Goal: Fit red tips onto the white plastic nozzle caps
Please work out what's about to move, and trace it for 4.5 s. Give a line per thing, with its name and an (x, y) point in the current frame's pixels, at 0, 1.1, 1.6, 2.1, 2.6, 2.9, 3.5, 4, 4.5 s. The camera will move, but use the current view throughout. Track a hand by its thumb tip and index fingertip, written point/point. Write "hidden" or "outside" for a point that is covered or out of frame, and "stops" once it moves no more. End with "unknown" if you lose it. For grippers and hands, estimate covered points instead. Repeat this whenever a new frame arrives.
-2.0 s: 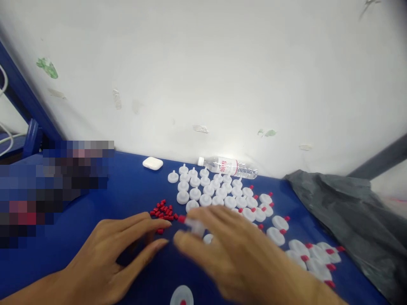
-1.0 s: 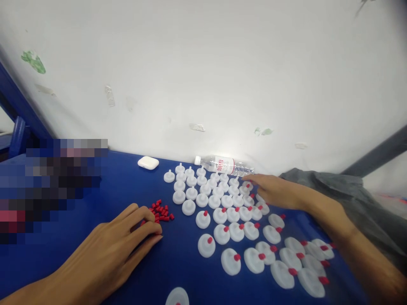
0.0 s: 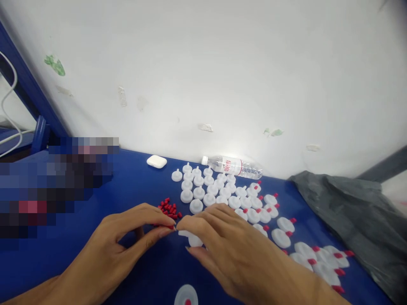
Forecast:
white plastic nozzle cap: (193, 237) (193, 227) (226, 197) (244, 182) stops
white plastic nozzle cap: hidden hidden hidden hidden (243, 177) (208, 231) (188, 247) (180, 244) (184, 244)
small red tip: (172, 227) (178, 226) hidden hidden hidden (248, 178) stops
small red tip: hidden hidden hidden (169, 228) (173, 225) (174, 230) (177, 245) (168, 242) (172, 240)
left hand: (169, 227)/(174, 222) (162, 241)/(170, 226) (161, 223)/(167, 226) (166, 232)/(170, 228) (167, 232)/(172, 224) (166, 239)/(176, 226) (164, 258)/(175, 245) (157, 247)/(171, 237) (164, 250)/(178, 237)
right hand: (196, 241)/(173, 234) (205, 235)/(177, 233) unknown

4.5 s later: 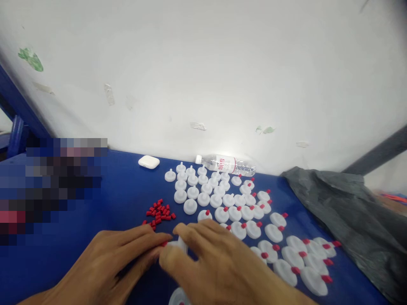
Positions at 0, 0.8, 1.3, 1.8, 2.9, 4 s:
white plastic nozzle cap: (177, 247) (237, 181) hidden hidden (244, 191) (244, 191)
white plastic nozzle cap: hidden hidden hidden (235, 186) (174, 249) (244, 185)
small red tip: (164, 244) (241, 176) hidden hidden (247, 186) (247, 186)
small red tip: hidden hidden (161, 223) (163, 225) (160, 250) (242, 177)
left hand: (155, 255)/(171, 240) (156, 224)/(161, 227) (157, 227)/(162, 223) (157, 231)/(168, 222) (151, 251)/(166, 258) (153, 225)/(157, 229)
right hand: (176, 267)/(166, 264) (251, 184)/(233, 182) (245, 181)/(238, 185) (238, 182)/(240, 186) (167, 264)/(176, 269) (241, 188)/(242, 193)

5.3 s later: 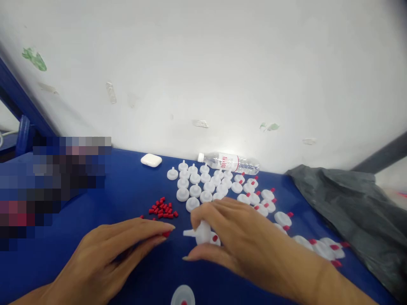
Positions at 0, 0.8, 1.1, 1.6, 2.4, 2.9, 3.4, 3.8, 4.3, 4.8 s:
white plastic nozzle cap: (201, 233) (196, 223) (194, 220) (237, 186) (236, 187) hidden hidden hidden hidden hidden
white plastic nozzle cap: hidden hidden hidden hidden hidden (228, 179) (228, 180) (200, 220) (180, 246) (176, 251)
small red tip: (167, 234) (162, 248) (179, 225) (236, 177) hidden hidden hidden hidden hidden hidden
small red tip: hidden hidden hidden hidden hidden hidden (155, 222) (161, 225) (165, 245) (156, 252)
left hand: (158, 243)/(169, 231) (151, 245)/(169, 251) (160, 233)/(169, 227) (147, 222)/(151, 222) (142, 218)/(147, 220) (146, 219)/(151, 218) (151, 222)/(158, 225) (157, 226)/(170, 222) (159, 247)/(169, 247) (155, 247)/(159, 261)

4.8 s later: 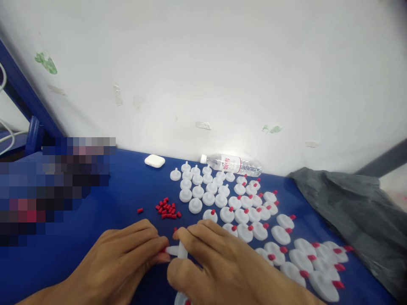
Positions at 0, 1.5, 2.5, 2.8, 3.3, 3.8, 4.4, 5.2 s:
white plastic nozzle cap: (181, 251) (239, 174) (231, 182) (229, 183) stops
white plastic nozzle cap: hidden hidden hidden hidden hidden (203, 206) (192, 232) (184, 242)
small red tip: (163, 251) (236, 168) hidden hidden (232, 179) stops
small red tip: hidden hidden hidden hidden hidden hidden (169, 231) (168, 242)
left hand: (161, 246)/(165, 259) (154, 229)/(175, 240) (164, 232)/(175, 240) (165, 234)/(177, 240) (162, 236)/(179, 235) (166, 234)/(176, 232) (165, 237)/(175, 229) (167, 244)/(179, 237)
right hand: (179, 267)/(176, 269) (239, 174)/(229, 173) (239, 183)/(224, 179) (236, 178)/(226, 174) (243, 168)/(237, 179) (215, 211)/(201, 209) (178, 268)/(186, 244) (188, 254)/(180, 255)

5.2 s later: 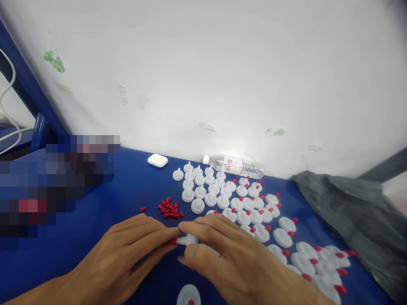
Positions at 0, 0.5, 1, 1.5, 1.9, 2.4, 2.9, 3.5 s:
white plastic nozzle cap: (189, 241) (183, 254) (237, 167) (237, 177) (232, 179) hidden hidden (231, 180)
white plastic nozzle cap: (226, 193) (226, 193) (226, 193) (226, 193) (226, 193) (226, 193) (223, 187) (198, 250)
small red tip: (174, 241) (168, 250) (238, 158) hidden hidden hidden hidden (236, 177)
small red tip: hidden hidden (149, 223) (154, 223) (158, 224) (168, 228) (173, 223) (179, 248)
left hand: (172, 243)/(183, 237) (149, 257)/(167, 245) (154, 216)/(152, 217) (147, 217)/(146, 227) (156, 221)/(155, 237) (160, 229)/(177, 229) (164, 230)/(178, 225) (167, 254)/(193, 243)
right hand: (192, 254)/(183, 255) (183, 259)/(179, 277) (251, 173)/(229, 161) (252, 179)/(231, 172) (251, 182)/(229, 176) (235, 190)/(223, 190) (229, 187)/(231, 193) (175, 289)/(184, 247)

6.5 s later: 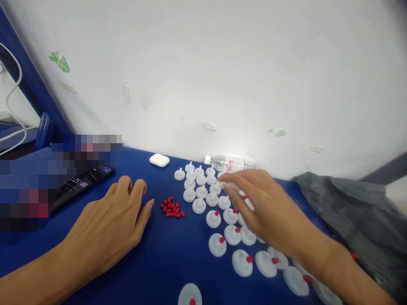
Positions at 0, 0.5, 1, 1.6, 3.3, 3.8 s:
white plastic nozzle cap: (228, 184) (232, 190) (229, 194) (229, 194) (229, 194) hidden
small red tip: hidden hidden hidden (174, 214) (171, 255) (208, 206)
left hand: (147, 197)/(143, 197) (150, 206)/(147, 222) unknown
right hand: (231, 188)/(218, 186) (235, 186)/(228, 185) (234, 188)/(228, 187) (227, 195)/(223, 197) unknown

